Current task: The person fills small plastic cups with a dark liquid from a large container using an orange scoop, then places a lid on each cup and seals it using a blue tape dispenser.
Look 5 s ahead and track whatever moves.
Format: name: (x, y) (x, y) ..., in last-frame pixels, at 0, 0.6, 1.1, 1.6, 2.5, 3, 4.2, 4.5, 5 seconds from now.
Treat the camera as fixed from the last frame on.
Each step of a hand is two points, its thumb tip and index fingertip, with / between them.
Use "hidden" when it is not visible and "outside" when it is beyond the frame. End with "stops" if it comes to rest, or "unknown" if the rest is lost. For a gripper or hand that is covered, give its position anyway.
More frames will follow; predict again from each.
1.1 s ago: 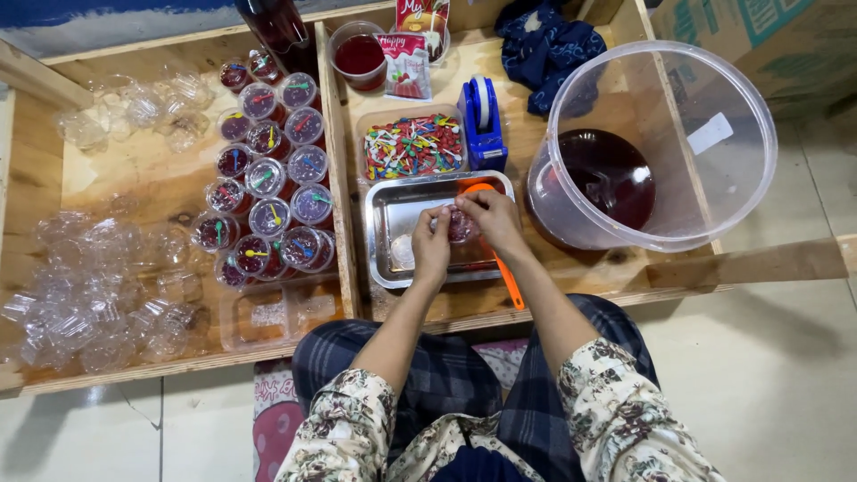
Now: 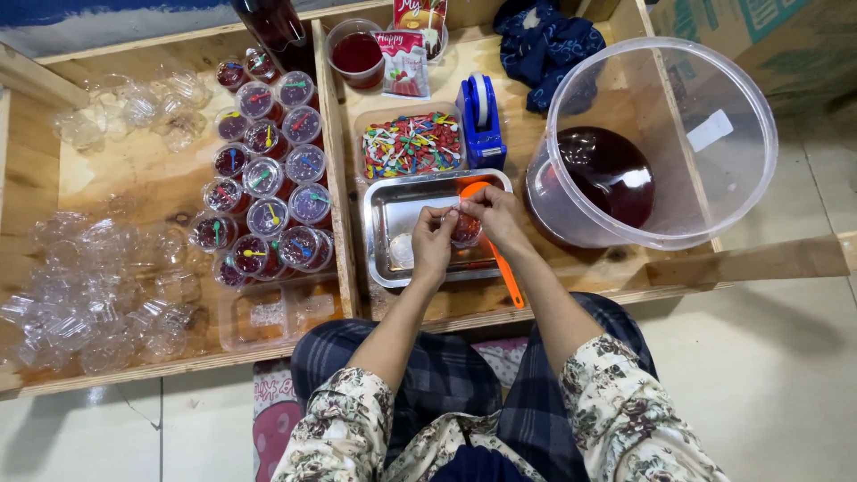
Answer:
small lidded plastic cup of dark liquid: (463, 228) (459, 226) (458, 224) (459, 224) (459, 214) (399, 202) (389, 197) (384, 201) (369, 205)
left hand: (456, 211)/(452, 212) (446, 207)/(438, 208) (445, 209)/(442, 200) (446, 210)/(444, 201) (454, 208)/(442, 195) (397, 200)/(382, 200) (387, 196)/(373, 197) (381, 197)/(368, 196) (360, 202)/(351, 198)
right hand: (461, 206)/(465, 204) (456, 208)/(457, 203) (456, 214)/(457, 201) (456, 209)/(454, 197) (461, 203)/(461, 192) (442, 187)/(436, 171) (427, 164)/(428, 161) (399, 187)/(399, 180) (384, 192)/(376, 175)

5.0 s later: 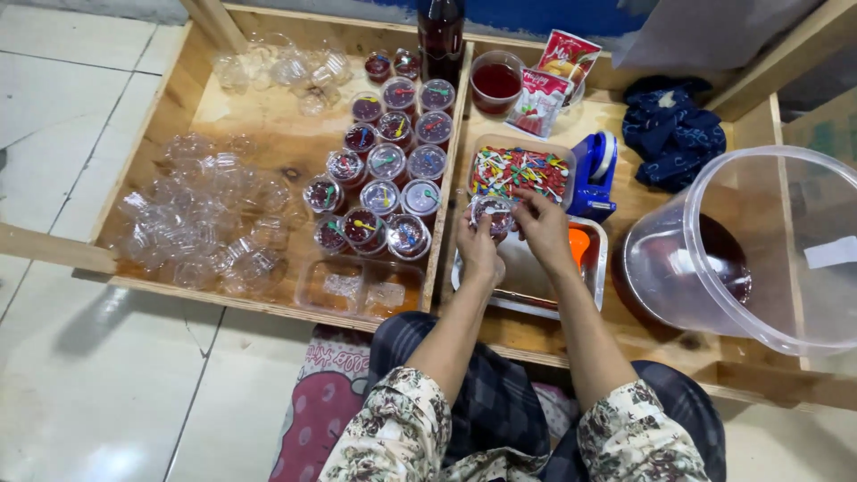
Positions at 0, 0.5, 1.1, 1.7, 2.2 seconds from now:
small lidded plastic cup of dark liquid: (493, 218) (415, 195) (380, 192) (377, 195) (370, 199)
left hand: (484, 212)/(474, 206) (399, 188)/(400, 188) (363, 189)/(364, 184) (349, 192)/(349, 188) (252, 265)/(248, 250)
right hand: (516, 211)/(513, 194) (434, 188)/(429, 173) (406, 194)/(392, 179) (398, 190)/(390, 175) (290, 265)/(280, 254)

